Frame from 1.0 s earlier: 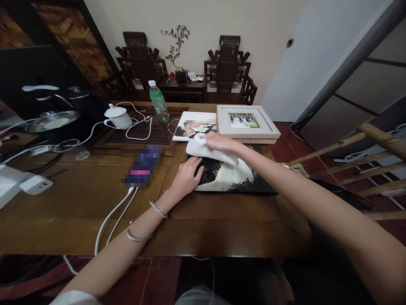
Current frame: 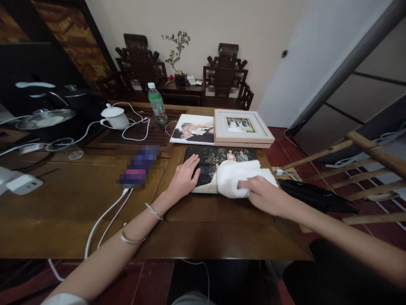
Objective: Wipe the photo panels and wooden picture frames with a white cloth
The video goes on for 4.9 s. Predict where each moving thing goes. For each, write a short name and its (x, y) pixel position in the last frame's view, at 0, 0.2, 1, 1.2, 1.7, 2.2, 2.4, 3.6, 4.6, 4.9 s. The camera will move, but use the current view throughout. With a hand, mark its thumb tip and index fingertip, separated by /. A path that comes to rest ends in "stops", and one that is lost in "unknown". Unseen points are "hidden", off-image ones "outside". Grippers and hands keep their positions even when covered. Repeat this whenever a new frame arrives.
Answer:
white cloth: (242, 177) (234, 158) (248, 177) (257, 160) (226, 173) (254, 156) (248, 158) (251, 161) (248, 155) (251, 188)
right hand: (253, 194)/(240, 198) (239, 167)/(229, 170) (248, 205)/(243, 205) (255, 178)/(248, 176) (224, 201)/(216, 198) (248, 171)/(243, 168) (241, 174)/(236, 171) (259, 178)/(243, 174) (252, 170)/(238, 168) (262, 216)/(238, 208)

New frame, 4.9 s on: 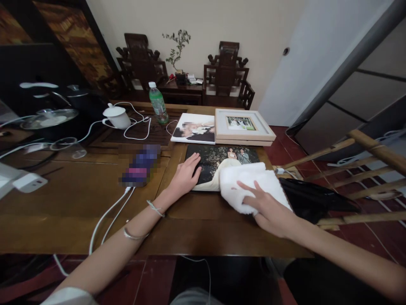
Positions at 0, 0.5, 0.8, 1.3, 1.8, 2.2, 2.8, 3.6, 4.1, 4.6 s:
white cloth: (251, 186) (234, 158) (228, 152) (240, 189) (228, 152) (218, 180) (232, 153) (249, 153) (260, 190) (249, 151)
left hand: (200, 168)/(203, 158) (200, 168)/(203, 158) (200, 167)/(202, 158) (200, 167)/(202, 158) (199, 162)/(202, 153) (193, 157)/(198, 148) (201, 168)/(204, 159) stops
right hand: (263, 213)/(239, 206) (238, 173)/(225, 173) (226, 166)/(214, 162) (248, 217)/(226, 214) (225, 168)/(212, 164) (228, 201)/(210, 208) (230, 162)/(219, 162) (251, 154)/(247, 154) (274, 220)/(254, 215) (258, 158)/(254, 158)

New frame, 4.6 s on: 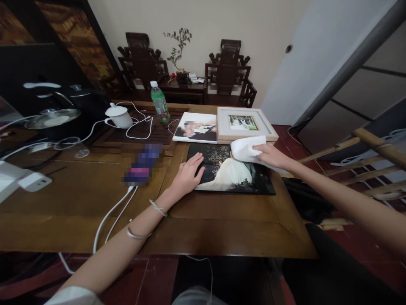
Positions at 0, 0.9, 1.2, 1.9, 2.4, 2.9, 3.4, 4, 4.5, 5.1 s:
white cloth: (252, 150) (258, 168) (249, 149) (256, 188) (231, 147) (238, 188) (225, 150) (231, 171) (229, 158) (218, 176)
right hand: (261, 158)/(257, 158) (271, 182)/(263, 184) (255, 156)/(251, 157) (265, 210)/(248, 214) (231, 154)/(222, 157) (245, 214)/(220, 211) (228, 157)/(219, 160) (235, 188)/(221, 191) (232, 167)/(221, 170) (224, 198)/(211, 205)

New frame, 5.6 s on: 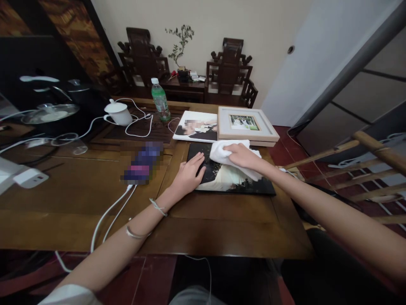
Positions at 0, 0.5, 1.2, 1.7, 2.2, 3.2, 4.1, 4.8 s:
white cloth: (232, 154) (211, 147) (265, 185) (253, 153) (266, 177) (259, 157) (249, 150) (242, 165)
right hand: (233, 157)/(224, 159) (214, 148)/(210, 146) (277, 211)/(263, 209) (259, 160)/(257, 160) (277, 198)/(276, 199) (265, 171)/(263, 171) (252, 159)/(245, 160) (249, 173)/(242, 176)

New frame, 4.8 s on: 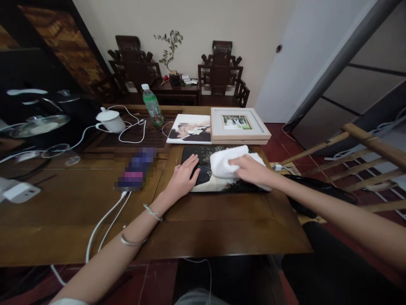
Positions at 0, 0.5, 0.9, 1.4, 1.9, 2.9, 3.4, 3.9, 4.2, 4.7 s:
white cloth: (234, 164) (233, 156) (239, 176) (223, 147) (238, 184) (217, 178) (227, 156) (210, 151) (246, 153) (253, 179)
left hand: (198, 169)/(201, 159) (199, 170)/(201, 159) (199, 170)/(201, 160) (198, 170)/(201, 159) (198, 169)/(200, 159) (192, 159)/(195, 150) (198, 170)/(202, 161) stops
right hand: (241, 171)/(234, 175) (232, 171)/(223, 173) (243, 192)/(229, 196) (222, 158)/(212, 158) (241, 204)/(225, 205) (221, 198)/(210, 205) (222, 157)/(213, 158) (207, 151)/(199, 153) (248, 159)/(243, 160) (264, 198)/(258, 202)

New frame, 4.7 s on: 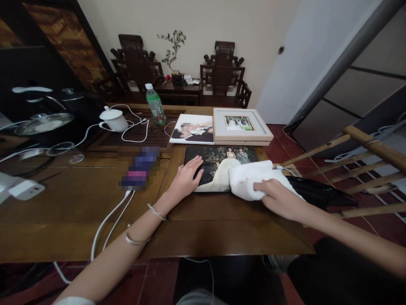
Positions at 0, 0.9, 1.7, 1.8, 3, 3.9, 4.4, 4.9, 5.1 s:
white cloth: (257, 180) (262, 187) (254, 156) (257, 161) (258, 168) (237, 152) (238, 181) (225, 149) (229, 166)
right hand: (268, 199)/(261, 203) (277, 204)/(264, 208) (261, 170)/(260, 169) (264, 178)/(263, 178) (267, 186)/(261, 188) (236, 165)/(227, 167) (245, 200)/(230, 205) (223, 161)/(213, 161) (229, 183)/(216, 183)

